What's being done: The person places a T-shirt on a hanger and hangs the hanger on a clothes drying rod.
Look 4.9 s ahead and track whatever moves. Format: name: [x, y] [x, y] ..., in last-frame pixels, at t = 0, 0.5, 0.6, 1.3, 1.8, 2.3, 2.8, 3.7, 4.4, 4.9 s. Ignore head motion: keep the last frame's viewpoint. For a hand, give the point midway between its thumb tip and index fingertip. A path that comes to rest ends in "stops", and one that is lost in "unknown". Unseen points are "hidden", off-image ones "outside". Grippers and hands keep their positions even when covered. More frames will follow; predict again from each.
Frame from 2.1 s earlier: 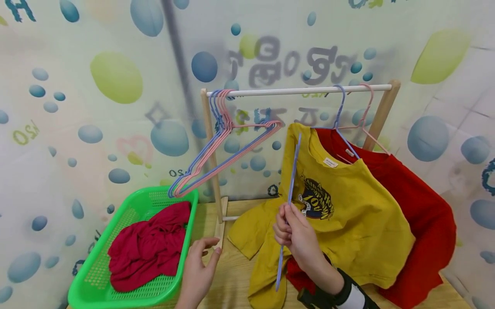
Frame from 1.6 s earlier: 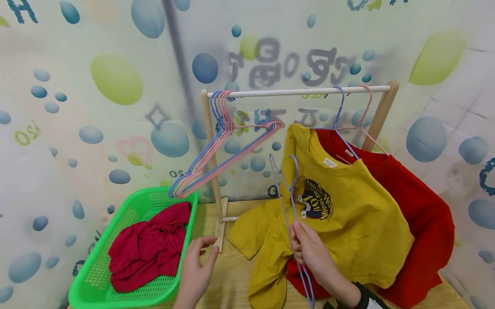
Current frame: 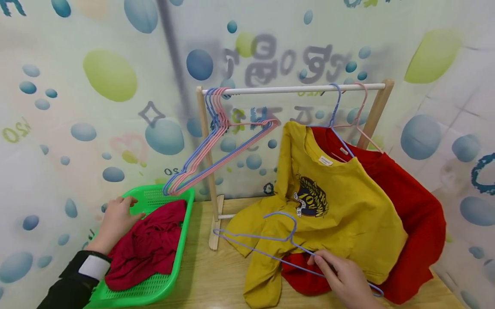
blue wire hanger: [289, 249] [290, 247] [290, 248] [292, 248] [297, 244] [329, 222] [343, 215] [338, 217] [330, 221] [333, 221]
crimson T-shirt: [148, 246] [150, 245] [150, 245] [146, 250] [146, 248] [193, 245] [241, 242] [257, 267] [257, 259] [258, 259]
left hand: [146, 209] [149, 225] [150, 229] [147, 227] [148, 223] unknown
right hand: [319, 260] [320, 260] [320, 261] [322, 262] [328, 259] [358, 240] [374, 234] [368, 236] [358, 238] [361, 239]

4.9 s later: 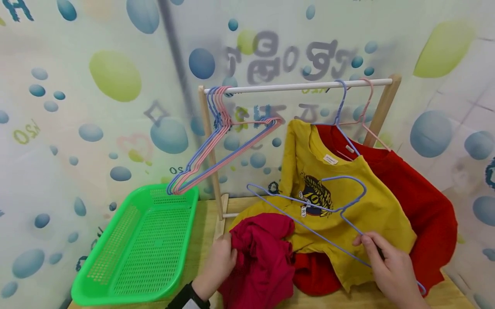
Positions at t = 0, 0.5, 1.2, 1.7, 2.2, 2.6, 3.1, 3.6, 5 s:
blue wire hanger: [337, 221] [343, 220] [348, 226] [336, 233] [333, 239] [329, 239] [318, 241] [313, 240] [292, 237]
crimson T-shirt: [260, 259] [252, 256] [244, 256] [243, 256] [241, 257] [241, 259] [243, 264] [246, 264] [248, 266]
left hand: [239, 245] [227, 211] [222, 200] [219, 200] [220, 202] [223, 209] [230, 217] [237, 221] [255, 230]
right hand: [366, 240] [372, 241] [376, 248] [370, 254] [366, 256] [360, 254] [350, 254] [345, 252] [325, 246]

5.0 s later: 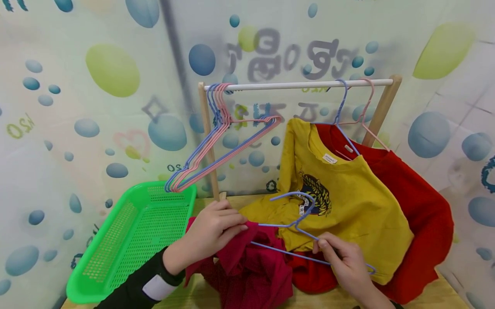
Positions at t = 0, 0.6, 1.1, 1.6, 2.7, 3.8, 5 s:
blue wire hanger: [292, 236] [285, 237] [279, 237] [275, 236] [235, 196] [210, 187] [212, 204]
crimson T-shirt: [247, 264] [248, 265] [248, 266] [248, 265] [236, 254] [251, 251] [252, 252]
left hand: [255, 229] [259, 231] [262, 233] [264, 231] [225, 199] [204, 195] [202, 211]
right hand: [324, 245] [318, 247] [313, 249] [306, 246] [272, 229] [313, 211] [329, 213]

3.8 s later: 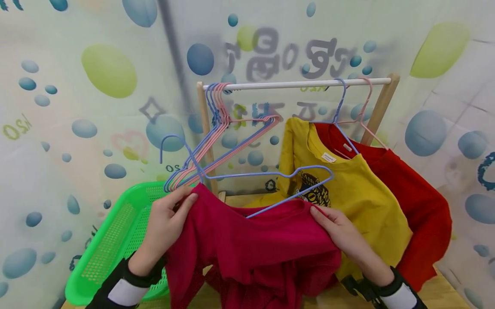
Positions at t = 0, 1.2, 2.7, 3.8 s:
blue wire hanger: [210, 187] [212, 204] [243, 219] [252, 217]
crimson T-shirt: [251, 251] [252, 251] [258, 259] [258, 257]
left hand: [204, 195] [202, 211] [237, 225] [246, 220]
right hand: [313, 210] [329, 211] unknown

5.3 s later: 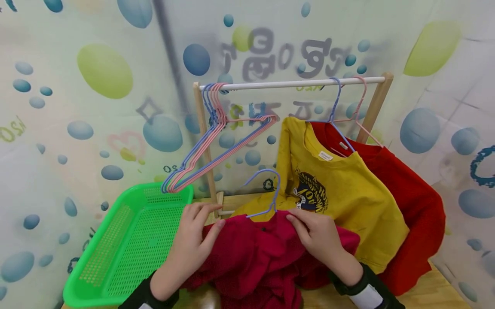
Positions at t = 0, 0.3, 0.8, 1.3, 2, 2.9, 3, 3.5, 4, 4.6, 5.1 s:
blue wire hanger: [273, 216] [277, 213] [282, 215] [277, 217] [260, 219] [237, 212] [238, 212] [234, 210] [245, 212] [266, 220] [289, 208]
crimson T-shirt: [261, 256] [260, 256] [258, 257] [260, 260] [253, 262] [254, 259] [256, 259] [264, 258] [262, 261] [262, 267] [262, 257]
left hand: [229, 215] [204, 230] [179, 227] [203, 222] [217, 233] [200, 227] [200, 227] [200, 226] [205, 227] [223, 228] [197, 229]
right hand: [292, 217] [299, 216] [304, 217] [299, 219] [299, 221] [338, 232] [345, 232] [362, 233] [357, 239] [316, 235] [338, 223]

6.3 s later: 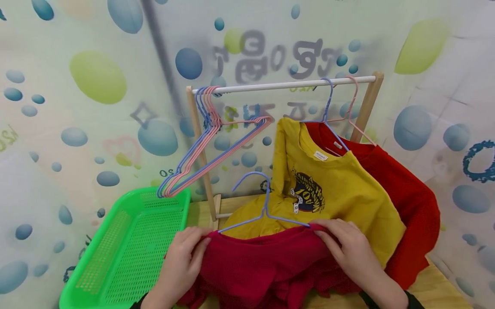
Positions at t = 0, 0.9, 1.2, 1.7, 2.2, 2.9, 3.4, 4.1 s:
blue wire hanger: [265, 221] [241, 211] [251, 215] [271, 223] [273, 222] [295, 187] [324, 152] [317, 126]
crimson T-shirt: [263, 266] [269, 262] [268, 265] [272, 274] [273, 269] [277, 247] [292, 225] [288, 212]
left hand: [218, 235] [203, 231] [209, 233] [224, 233] [228, 231] [234, 239] [234, 239] [240, 242]
right hand: [321, 228] [375, 231] [372, 232] [347, 250] [342, 247] [351, 232] [362, 206] [345, 173]

